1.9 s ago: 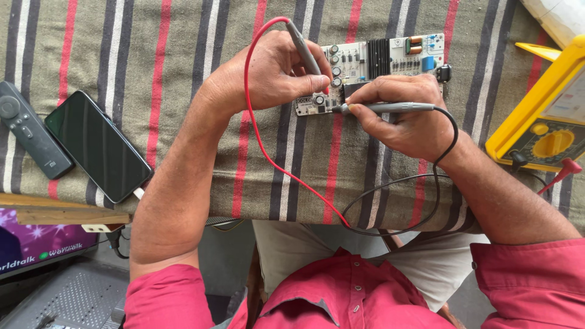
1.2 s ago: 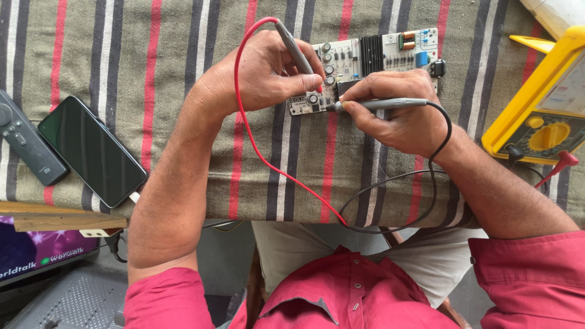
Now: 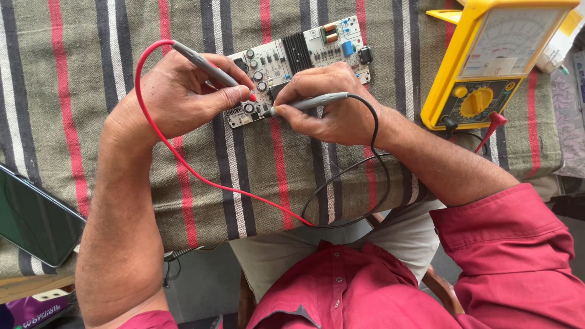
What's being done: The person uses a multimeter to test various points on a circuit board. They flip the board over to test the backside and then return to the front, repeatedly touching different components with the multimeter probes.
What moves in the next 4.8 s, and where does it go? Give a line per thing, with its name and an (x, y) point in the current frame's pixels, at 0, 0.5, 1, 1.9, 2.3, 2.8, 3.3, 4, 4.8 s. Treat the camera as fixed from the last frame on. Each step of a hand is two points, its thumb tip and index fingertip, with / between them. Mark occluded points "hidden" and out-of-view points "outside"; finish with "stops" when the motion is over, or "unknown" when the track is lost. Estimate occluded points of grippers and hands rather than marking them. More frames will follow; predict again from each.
circuit board: (294, 72) (294, 72) (294, 72) (294, 72) (294, 71) (286, 69) (266, 67) (269, 72) (267, 74)
multimeter probe with red lead: (212, 69) (217, 64) (212, 35) (208, 30) (183, 19) (148, 6) (178, 25) hidden hidden
multimeter probe with black lead: (309, 103) (316, 98) (326, 70) (341, 65) (354, 36) (385, 17) (356, 69) (336, 55) (334, 52)
left hand: (246, 95)/(252, 90) (250, 88)/(256, 85) (253, 49)/(253, 45) (245, 32)/(247, 34) (203, 19)/(207, 27) (180, 1)/(195, 8) (199, 23)/(209, 33) (200, 12)/(211, 22) (192, 15)/(210, 39)
right hand: (280, 113)/(280, 106) (286, 108)/(286, 101) (300, 64)/(296, 60) (308, 45)/(297, 40) (340, 24)/(353, 7) (354, 16)/outside (332, 79)/(339, 65) (315, 113)/(319, 32) (319, 107)/(315, 28)

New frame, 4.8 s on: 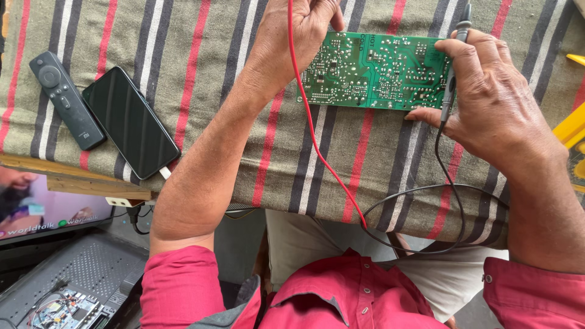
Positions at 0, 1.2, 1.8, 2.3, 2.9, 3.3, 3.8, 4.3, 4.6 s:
circuit board: (375, 71) (375, 69) (375, 69) (375, 69) (372, 66) (379, 48) (392, 95) (387, 98) (387, 98)
multimeter probe with red lead: hidden hidden hidden hidden hidden hidden outside (345, 1) (344, 9)
multimeter probe with black lead: (454, 69) (447, 70) (447, 71) (447, 72) (449, 72) (479, 67) (505, 52) (496, 57) (428, 97)
left hand: outside/(336, 23) outside outside outside outside/(338, 6) outside/(324, 5) (336, 5)/(338, 23) outside/(359, 21) (364, 27)/(359, 36)
right hand: (413, 119)/(446, 41) (414, 117)/(438, 46) (413, 117)/(437, 47) (413, 114)/(436, 50) (415, 112)/(439, 50) (436, 72)/(461, 54) (481, 36)/(480, 46) (476, 32)/outside (393, 94)/(396, 83)

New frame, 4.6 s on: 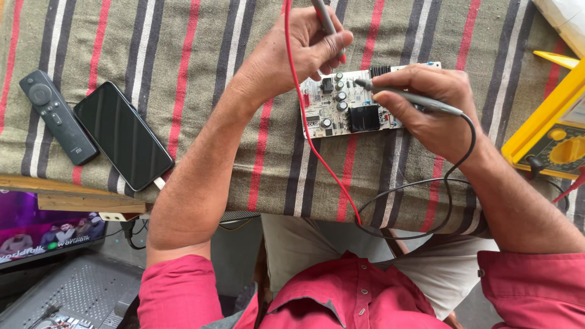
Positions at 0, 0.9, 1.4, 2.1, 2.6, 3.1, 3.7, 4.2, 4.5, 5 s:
multimeter probe with red lead: (325, 20) (330, 33) (328, 32) (319, 31) (316, 30) stops
multimeter probe with black lead: (409, 98) (407, 107) (403, 108) (399, 112) stops
left hand: (345, 36)/(342, 45) (353, 56)/(348, 59) (350, 56)/(345, 58) (344, 58)/(341, 60) (343, 58)/(339, 59) stops
right hand: (377, 97)/(380, 87) (375, 102)/(375, 94) (373, 103)/(373, 95) (370, 104)/(372, 98) stops

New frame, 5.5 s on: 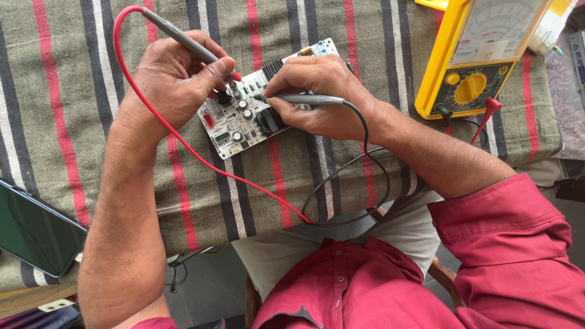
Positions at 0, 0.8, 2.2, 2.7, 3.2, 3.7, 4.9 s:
multimeter probe with red lead: (189, 43) (189, 43) (194, 42) (209, 47) (205, 46) (193, 44) (208, 47)
right hand: (273, 101)/(271, 95) (272, 101)/(270, 95) (274, 99)/(270, 92) (281, 98)/(275, 90) (277, 98)/(274, 90) (275, 101)/(271, 94) (280, 92)/(282, 89)

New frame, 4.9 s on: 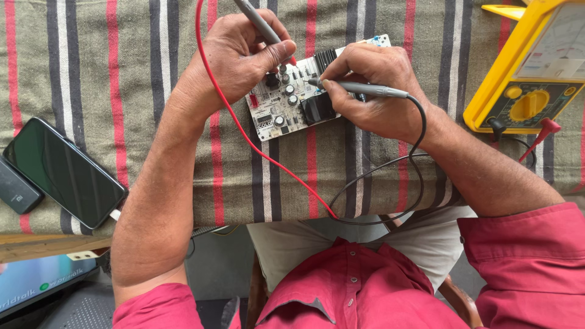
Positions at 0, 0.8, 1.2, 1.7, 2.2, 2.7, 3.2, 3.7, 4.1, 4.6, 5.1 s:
multimeter probe with red lead: (264, 28) (257, 24) (253, 25) (251, 25) (251, 25) (252, 26) (256, 26) (261, 27) (260, 27) (262, 23) (266, 27)
left hand: (292, 47)/(287, 51) (291, 49)/(289, 50) (288, 49)/(287, 49) (288, 50)/(287, 50) (288, 50)/(287, 50) (289, 51)/(288, 51) (290, 51)/(290, 53) (294, 50)/(291, 53) (293, 50)/(292, 53) (296, 45)/(294, 48) (299, 52)/(299, 53)

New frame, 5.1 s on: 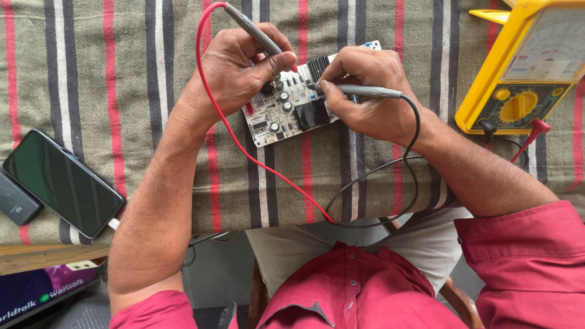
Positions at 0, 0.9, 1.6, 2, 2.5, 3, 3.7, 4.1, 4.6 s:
left hand: (292, 60)/(293, 61) (291, 63)/(291, 61) (294, 64)/(294, 64) (295, 66)/(293, 65) (296, 65)/(294, 63) (285, 47)/(279, 56) stops

